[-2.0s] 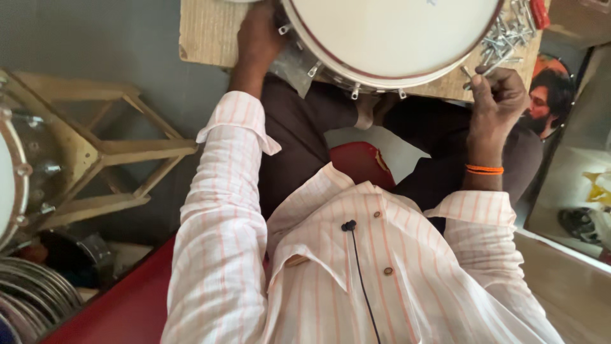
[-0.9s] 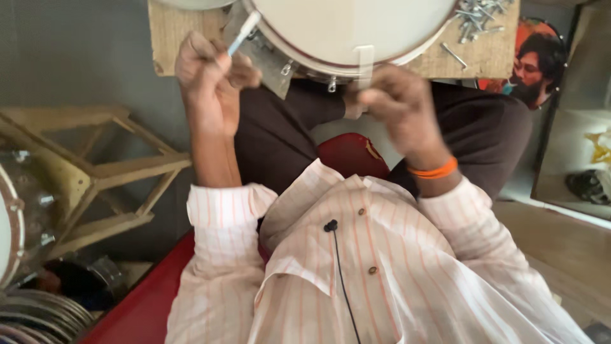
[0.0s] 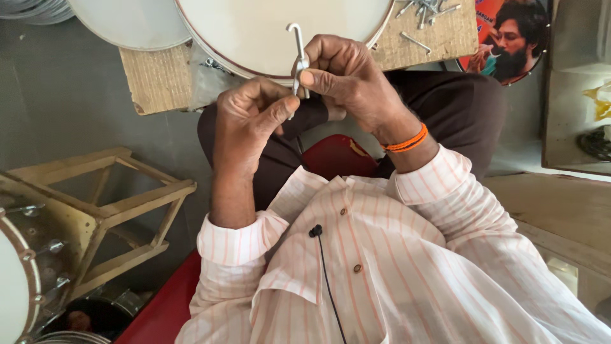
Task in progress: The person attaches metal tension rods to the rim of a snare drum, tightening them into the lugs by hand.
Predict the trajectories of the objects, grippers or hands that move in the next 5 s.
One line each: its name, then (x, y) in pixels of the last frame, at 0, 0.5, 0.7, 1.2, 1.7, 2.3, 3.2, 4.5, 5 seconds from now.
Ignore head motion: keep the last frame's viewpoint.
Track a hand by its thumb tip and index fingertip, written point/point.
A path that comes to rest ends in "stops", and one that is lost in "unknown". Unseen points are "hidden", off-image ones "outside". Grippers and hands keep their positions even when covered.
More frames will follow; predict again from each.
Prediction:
hooked metal tension rod: (301, 55) (297, 69) (295, 72) (294, 77) (297, 78) (300, 78) (311, 89) (310, 92) (308, 93)
hooked metal tension rod with nut: (296, 86) (281, 76) (283, 76) (287, 79) (291, 82) (294, 81) (305, 91) (303, 96) (302, 98)
left hand: (295, 99)/(289, 105) (287, 85)/(286, 91) (289, 84)/(288, 90) (291, 91)/(288, 97) (296, 93)/(291, 99) (299, 92)/(291, 101) (311, 104)/(299, 111) (311, 109)/(299, 114) (311, 111)/(299, 119)
right hand: (303, 74)/(309, 78) (301, 80)/(307, 75) (298, 84)/(307, 79) (302, 89)/(309, 83) (307, 90)/(311, 83) (311, 90)/(315, 82) (321, 99)/(323, 90) (320, 104)/(323, 95) (318, 105)/(323, 95)

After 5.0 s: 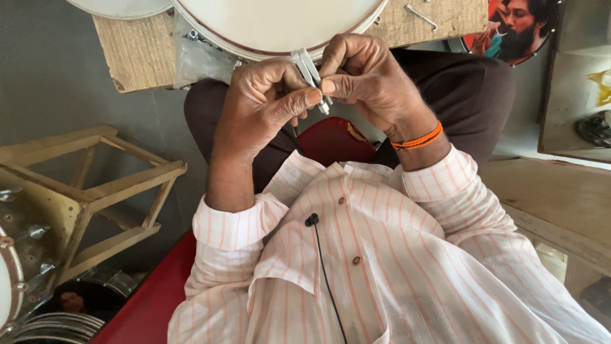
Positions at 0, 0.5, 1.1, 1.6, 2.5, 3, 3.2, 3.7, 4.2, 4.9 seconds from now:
snare drum with white head: (279, 19) (279, 19) (279, 19) (279, 19) (279, 19) (279, 19) (279, 19) (298, 1) outside outside
hooked metal tension rod: (315, 75) (315, 79) (312, 75) (367, 53) (358, 108) (336, 113) (348, 99) (378, 68) (400, 43) (399, 12)
hooked metal tension rod with nut: (308, 80) (309, 85) (306, 79) (199, 81) hidden hidden hidden hidden hidden hidden
left hand: (318, 94)/(303, 103) (319, 99)/(305, 104) (315, 93)/(303, 97) (211, 86)/(211, 89) (281, 112)/(280, 105) (343, 117)/(330, 124) (342, 97)/(331, 86) (320, 65)/(311, 51) (310, 71)/(294, 59) (336, 76)/(327, 64)
right hand: (326, 88)/(331, 77) (324, 91)/(332, 82) (322, 87)/(330, 83) (368, 68)/(361, 65) (377, 109)/(368, 113) (340, 132)/(346, 124) (349, 120)/(358, 114) (380, 75)/(380, 74) (397, 51)/(401, 47) (396, 20)/(406, 20)

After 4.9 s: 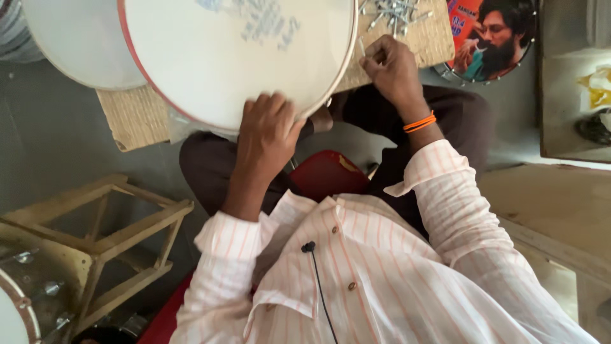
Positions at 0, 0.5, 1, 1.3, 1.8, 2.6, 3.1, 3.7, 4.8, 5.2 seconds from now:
snare drum with white head: (239, 48) (258, 38) (267, 41) (288, 34) (308, 35) (298, 44) (296, 41) (290, 41) (280, 42) (280, 41)
hooked metal tension rod: (363, 50) hidden hidden hidden outside (358, 20) (361, 17) stops
left hand: (304, 122)/(292, 114) (223, 150)/(217, 135) (189, 118)/(199, 91) (356, 108)/(351, 86) (350, 103)/(342, 110) (369, 33)/(373, 5) (371, 28)/(371, 0) (366, 30)/(367, 0) (360, 27)/outside (363, 24)/outside
right hand: (362, 58)/(371, 56) (356, 56)/(362, 44) (352, 48)/(359, 48) (343, 51)/(353, 56) (357, 41)/(359, 13) (354, 37)/(358, 27) (354, 32)/(366, 23) (350, 33)/(354, 24) (346, 35)/(353, 30) (348, 33)/(354, 24)

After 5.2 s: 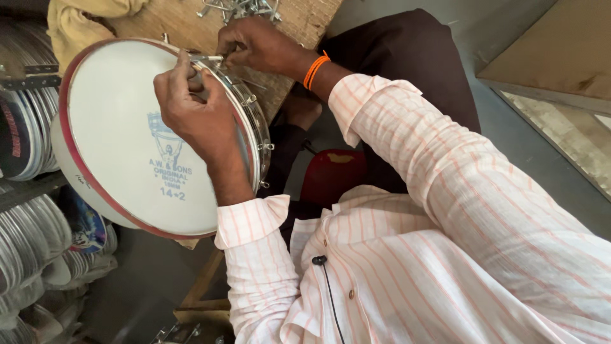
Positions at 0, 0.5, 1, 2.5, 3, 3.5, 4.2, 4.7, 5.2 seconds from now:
hooked metal tension rod: (208, 58) (210, 56) (212, 51) (210, 56) (183, 94) (184, 150) (221, 165) (243, 196) (236, 202)
small metal nut: hidden hidden hidden hidden hidden (220, 114) (229, 147) (242, 190) (235, 195)
left hand: (207, 73)/(185, 49) (194, 80)/(185, 54) (202, 68)/(192, 50) (190, 58)/(185, 55) (154, 112)/(155, 108) (154, 175)/(157, 168) (219, 184)/(214, 179) (243, 200)/(247, 199) (236, 211)/(244, 210)
right hand: (227, 65)/(225, 55) (228, 62)/(226, 54) (229, 60)/(227, 49) (231, 49)/(227, 44) (234, 44)/(230, 37) (221, 125)/(223, 108) (232, 156)/(221, 143) (244, 193)/(238, 184) (243, 199)/(228, 194)

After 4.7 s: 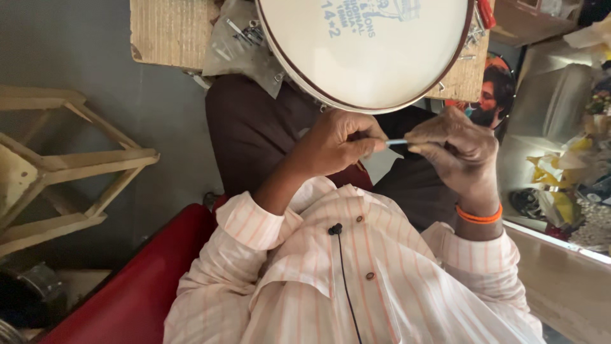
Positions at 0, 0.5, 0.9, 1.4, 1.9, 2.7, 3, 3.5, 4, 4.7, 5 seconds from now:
snare drum with white head: (365, 40) (365, 40) (365, 40) (365, 40) (365, 40) (365, 40) (365, 40) (365, 40) (365, 40) outside outside
hooked metal tension rod: (391, 142) (393, 142) (383, 135) (359, 136) (348, 134) hidden hidden hidden hidden hidden hidden
clear plastic bag of hardware: (241, 50) (241, 50) (241, 50) (241, 50) (241, 50) (241, 50) (245, 46) (236, 38) (229, 38) (199, 23) (199, 23)
small metal nut: (409, 141) (413, 140) (400, 135) (374, 136) (368, 133) hidden hidden hidden hidden hidden hidden
left hand: (383, 144)/(381, 146) (379, 145)/(375, 151) (374, 139)/(368, 134) (348, 140)/(341, 136) (337, 136)/(331, 131) (224, 19)/(228, 14) (243, 48)/(235, 23) (256, 78)/(242, 30) (223, 78)/(228, 3) outside outside
right hand: (407, 144)/(414, 135) (405, 147)/(411, 133) (394, 135)/(411, 137) (369, 138)/(381, 131) (355, 137)/(370, 132) (415, 120)/(414, 125) (430, 123)/(427, 130) (361, 150)/(354, 153) (398, 134)/(395, 124) (434, 58)/(439, 39) (446, 25)/(452, 7)

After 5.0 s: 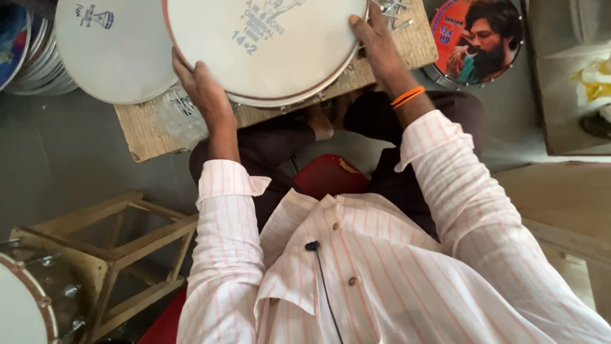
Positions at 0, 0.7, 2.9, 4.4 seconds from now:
left hand: (196, 65)/(171, 47) (202, 66)/(182, 43) (174, 32)/(174, 39) (262, 127)/(268, 123)
right hand: (354, 19)/outside (362, 14)/(372, 7) unknown

